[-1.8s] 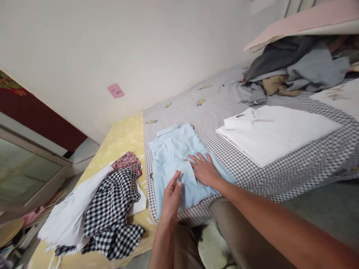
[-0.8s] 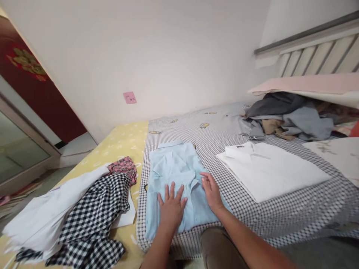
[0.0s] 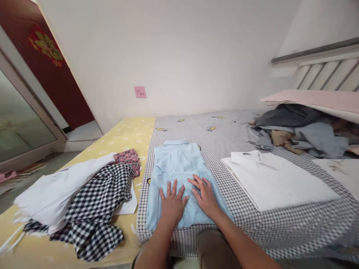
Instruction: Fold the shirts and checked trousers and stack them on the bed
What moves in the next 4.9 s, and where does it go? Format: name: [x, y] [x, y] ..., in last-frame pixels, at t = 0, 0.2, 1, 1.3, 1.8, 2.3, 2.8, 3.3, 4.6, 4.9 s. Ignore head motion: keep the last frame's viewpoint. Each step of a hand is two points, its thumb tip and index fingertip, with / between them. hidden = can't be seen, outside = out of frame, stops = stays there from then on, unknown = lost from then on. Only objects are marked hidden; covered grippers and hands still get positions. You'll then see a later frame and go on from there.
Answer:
left hand: [187, 195]/[184, 186] [186, 196]/[184, 187] [184, 196]/[185, 183] [180, 191]/[178, 181] [189, 205]/[191, 200] [184, 203]/[187, 194] [189, 216]/[190, 199] [191, 215]/[190, 198] [162, 192]/[164, 183] [161, 191]/[163, 182]
right hand: [193, 188]/[189, 177] [189, 188]/[183, 183] [193, 188]/[186, 183] [197, 187]/[189, 183] [197, 190]/[193, 189] [188, 190]/[184, 181] [187, 189]/[185, 178] [198, 185]/[192, 178] stops

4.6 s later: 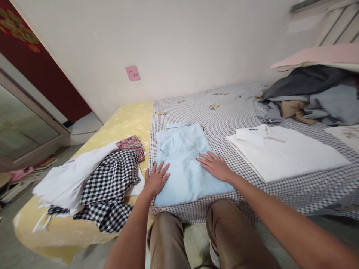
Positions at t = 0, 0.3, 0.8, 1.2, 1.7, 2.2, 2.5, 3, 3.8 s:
left hand: [167, 174]/[168, 165] [166, 173]/[167, 164] [166, 173]/[166, 164] [165, 172]/[166, 164] [161, 166]/[162, 160] [148, 201]/[154, 185] [154, 199]/[162, 183] [152, 194]/[164, 178] [163, 177]/[171, 172]
right hand: [202, 165]/[196, 159] [202, 164]/[196, 159] [202, 164]/[194, 156] [191, 175]/[185, 168] [193, 172]/[187, 164] [239, 194]/[226, 176] [230, 190]/[215, 174] [224, 182]/[214, 171] [212, 169]/[206, 167]

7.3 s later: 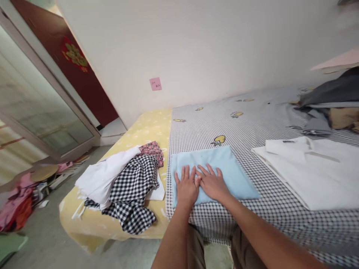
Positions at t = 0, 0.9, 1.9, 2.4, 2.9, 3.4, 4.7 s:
light blue shirt: [209, 175] [209, 175] [209, 175] [209, 175] [209, 175] [209, 175] [202, 179]
left hand: [197, 178]/[193, 168] [196, 176]/[191, 167] [196, 176]/[192, 168] [184, 164]/[179, 158] [183, 165]/[178, 159] unknown
right hand: [197, 178]/[193, 170] [229, 175]/[224, 166] [210, 163]/[210, 155] [211, 163]/[210, 155] [211, 163]/[210, 155] [229, 177]/[225, 167] [243, 179]/[241, 165]

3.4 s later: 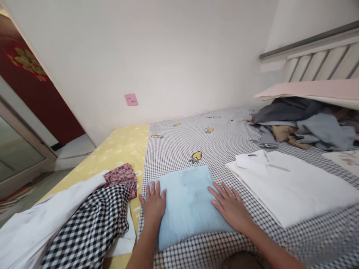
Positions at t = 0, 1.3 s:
light blue shirt: [186, 203] [183, 213]
right hand: [212, 199]/[207, 187] [226, 202]/[222, 185]

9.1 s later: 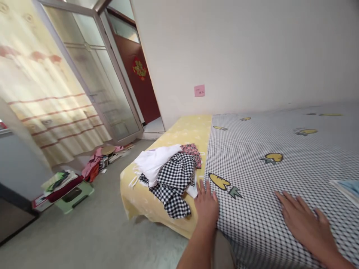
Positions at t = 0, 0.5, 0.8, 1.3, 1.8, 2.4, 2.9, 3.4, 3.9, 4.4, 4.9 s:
black-and-white checked trousers: [175, 179] [175, 179] [175, 179] [175, 179] [177, 178] [181, 188] [178, 186] [178, 186] [180, 182] [215, 204] [291, 252]
left hand: [211, 193]/[207, 182] [211, 195]/[207, 183] [211, 196]/[207, 184] [203, 202]/[206, 194] [169, 177]/[171, 181] [172, 165]/[174, 167] [147, 155]/[145, 156] [167, 149]/[166, 149] [173, 193]/[181, 184] unknown
right hand: [283, 208]/[274, 190] [283, 207]/[275, 192] [284, 206]/[277, 194] [284, 207]/[276, 194] [283, 207]/[276, 195] [283, 207]/[274, 196] [283, 208]/[274, 196] [283, 207]/[272, 197] [285, 204]/[276, 195] unknown

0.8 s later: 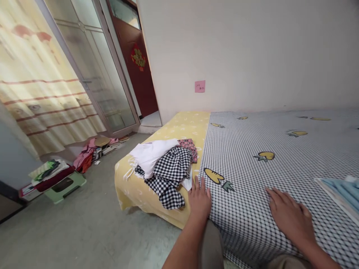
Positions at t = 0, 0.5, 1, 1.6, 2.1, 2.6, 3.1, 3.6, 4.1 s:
black-and-white checked trousers: [169, 172] [169, 172] [173, 171] [177, 181] [174, 179] [174, 179] [176, 175] [209, 196] [277, 239]
left hand: [205, 190]/[202, 178] [197, 195]/[201, 188] [166, 169]/[167, 173] [170, 158]/[171, 160] [144, 147]/[142, 148] [165, 142]/[164, 142] [168, 185]/[177, 177] unknown

